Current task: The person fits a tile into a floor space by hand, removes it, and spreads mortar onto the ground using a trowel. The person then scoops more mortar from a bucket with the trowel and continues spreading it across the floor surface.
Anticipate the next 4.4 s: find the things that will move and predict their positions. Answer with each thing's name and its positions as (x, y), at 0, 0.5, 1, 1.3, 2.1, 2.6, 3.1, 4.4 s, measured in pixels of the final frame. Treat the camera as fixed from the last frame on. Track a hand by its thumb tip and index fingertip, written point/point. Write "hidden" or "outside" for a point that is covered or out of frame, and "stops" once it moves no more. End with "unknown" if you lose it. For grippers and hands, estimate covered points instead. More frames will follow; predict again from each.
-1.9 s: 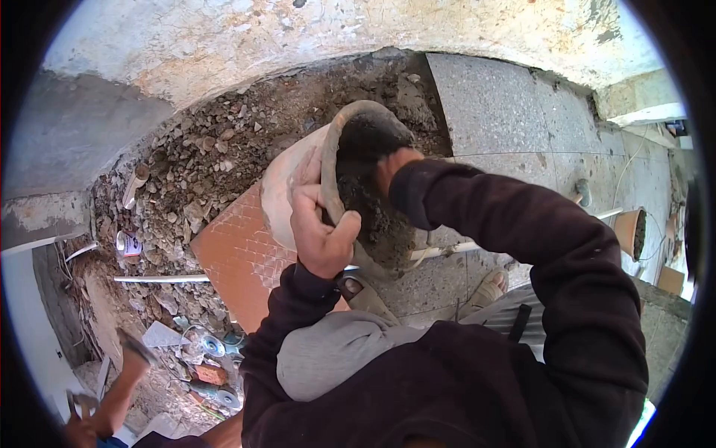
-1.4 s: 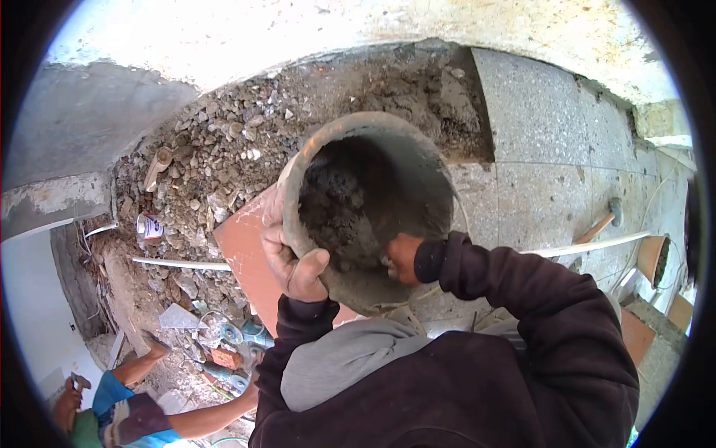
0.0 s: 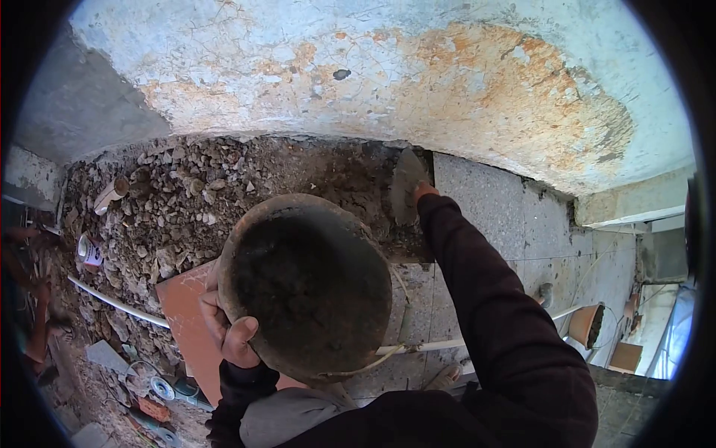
worn mortar bucket: (305, 288) (307, 316) (329, 328) (348, 335) (328, 333) (333, 332) (361, 340) (316, 322)
wooden-handled trowel: (408, 186) (420, 254) (422, 284) (344, 267) (305, 332) (311, 328) (336, 311) (324, 339)
left hand: (249, 322)/(235, 299) (255, 338)/(240, 311) (276, 341)/(258, 322) (301, 360)/(282, 340) (262, 361)/(240, 338) (269, 358)/(250, 339) (325, 367)/(300, 346) (242, 365)/(224, 334)
right hand: (414, 185)/(419, 184) (422, 268)/(424, 278) (458, 325)/(466, 315) (361, 293)/(362, 284) (342, 337)/(342, 331) (341, 341)/(346, 335) (363, 322)/(367, 320) (366, 373)/(371, 359)

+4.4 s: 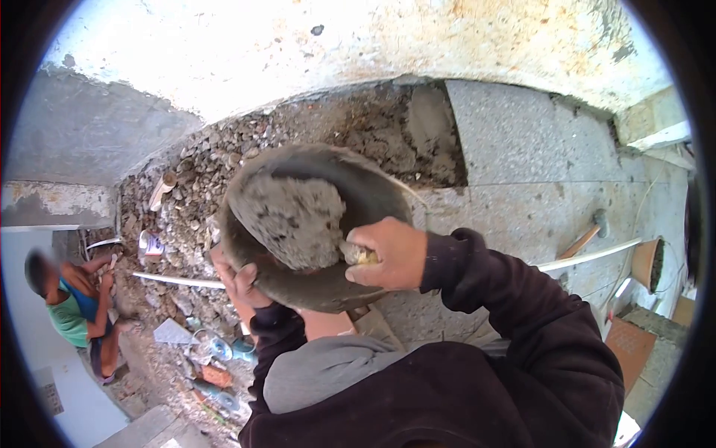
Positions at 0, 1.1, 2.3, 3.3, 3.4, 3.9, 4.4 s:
worn mortar bucket: (319, 228) (292, 240) (296, 236) (316, 240) (318, 239) (334, 240) (311, 252)
wooden-handled trowel: (311, 230) (436, 174) (456, 188) (339, 255) (327, 213) (353, 260) (327, 222)
left hand: (248, 268)/(238, 247) (221, 290)/(210, 271) (225, 275)/(221, 265) (282, 277)/(263, 264) (287, 276)/(269, 264) (315, 284)/(295, 263) (261, 280)/(250, 266)
right hand: (357, 268)/(365, 254) (455, 185)/(460, 178) (470, 194)/(475, 206) (370, 249)/(374, 247) (356, 226)/(360, 222) (380, 272)/(375, 261) (399, 268)/(390, 260)

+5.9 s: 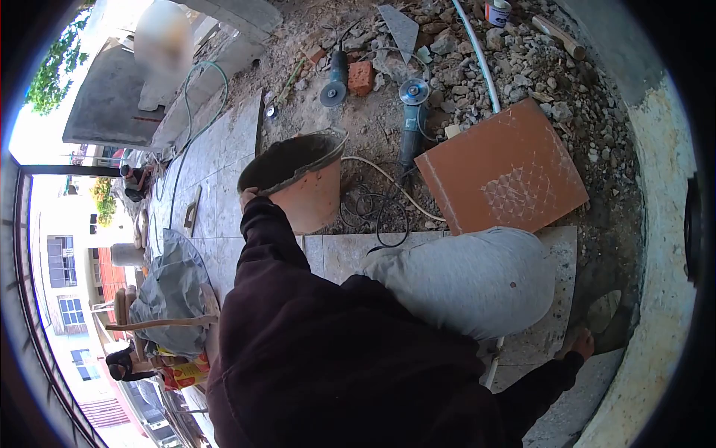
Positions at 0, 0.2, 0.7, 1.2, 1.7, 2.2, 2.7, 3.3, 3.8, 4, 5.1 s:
worn mortar bucket: (298, 179) (294, 196) (308, 200) hidden hidden hidden hidden hidden hidden hidden hidden
wooden-handled trowel: (601, 314) (594, 321) (587, 305) (587, 294) (597, 303) (588, 369) outside outside outside outside outside
left hand: (255, 195)/(251, 192) (252, 222)/(254, 222) (292, 110)/(281, 106) unknown
right hand: (586, 327)/(585, 332) (578, 335)/(578, 338) (573, 306)/(569, 308) (581, 317)/(581, 317) (594, 331)/(594, 334) (577, 393)/(580, 390) outside outside outside outside outside

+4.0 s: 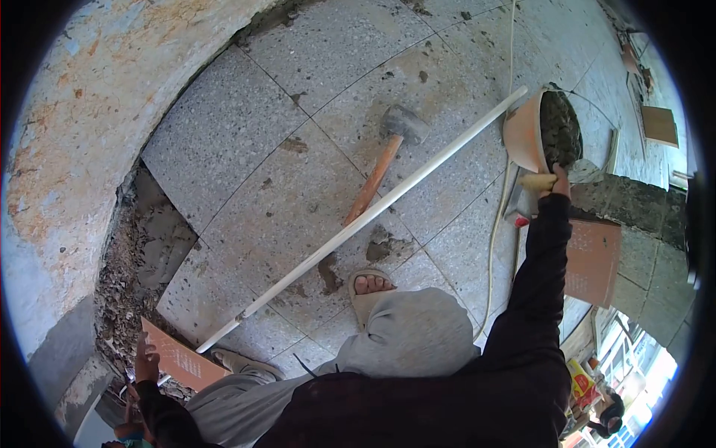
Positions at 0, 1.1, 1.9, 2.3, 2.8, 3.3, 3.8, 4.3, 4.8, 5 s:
wooden-handled trowel: (573, 176) (430, 345) (443, 317) (421, 326) (410, 329) (404, 345) (139, 279) (128, 249) (130, 266) (134, 253)
orange bucket full of mortar: (543, 134) (431, 256) (431, 256) (431, 256) (431, 256) (431, 256) (431, 256) hidden hidden hidden
left hand: (153, 357)/(145, 334) (177, 336)/(178, 327) (178, 332)/(187, 320) (184, 337)/(194, 327) (171, 332)/(177, 320) (167, 352)/(171, 356) (173, 373)/(168, 367) stops
right hand: (555, 163)/(550, 161) (418, 373)/(431, 374) (428, 339)/(433, 331) (421, 344)/(431, 337) (408, 360)/(416, 351) (409, 372)/(419, 369) (150, 295)/(150, 281) (133, 254)/(141, 257) (139, 266)/(143, 265) (140, 251)/(141, 243)

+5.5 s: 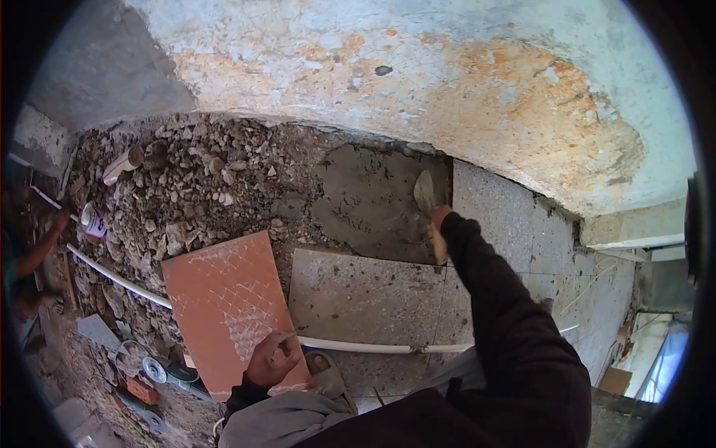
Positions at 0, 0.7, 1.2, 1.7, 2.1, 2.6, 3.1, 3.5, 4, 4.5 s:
wooden-handled trowel: (426, 197) (330, 228) (352, 181) (360, 223) (415, 232) (421, 178) (438, 199) (430, 258) (353, 230) (565, 357)
left hand: (299, 356)/(293, 335) (317, 365)/(311, 341) (302, 368)/(297, 346) (314, 360)/(310, 336) (313, 366)/(308, 342) (297, 362)/(283, 331) (303, 362)/(294, 333) (314, 353)/(305, 319) (326, 357)/(319, 323) (384, 363)/(391, 324)
right hand: (424, 205)/(424, 215) (348, 241)/(357, 240) (380, 193)/(380, 189) (379, 233)/(384, 227) (443, 243)/(441, 239) (433, 196)/(434, 196) (441, 214)/(447, 219) (438, 272)/(437, 281) (365, 239)/(369, 238) (565, 388)/(567, 383)

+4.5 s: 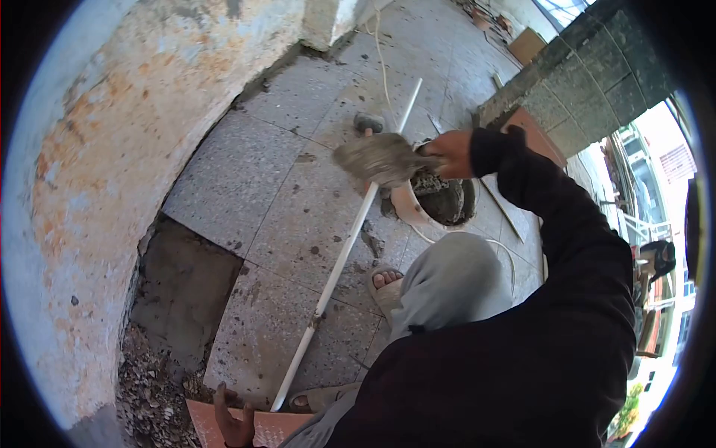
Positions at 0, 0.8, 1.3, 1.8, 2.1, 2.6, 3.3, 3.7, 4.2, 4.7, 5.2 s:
wooden-handled trowel: (387, 160) (444, 204) (459, 189) (402, 190) (241, 250) (191, 263) (189, 258) (183, 277) (173, 321) (193, 292) (213, 276)
left hand: (254, 406)/(224, 386) (280, 361)/(277, 332) (255, 368)/(255, 359) (240, 397)/(239, 401) (319, 391)/(305, 383) stops
right hand: (438, 173)/(436, 164) (453, 220)/(459, 222) (479, 209)/(484, 212) (441, 205)/(447, 205) (288, 244)/(300, 240) (211, 274)/(218, 261) (203, 265)/(209, 258) (189, 272)/(201, 275) (195, 328)/(191, 317) (204, 287)/(215, 287) (225, 279)/(233, 280)

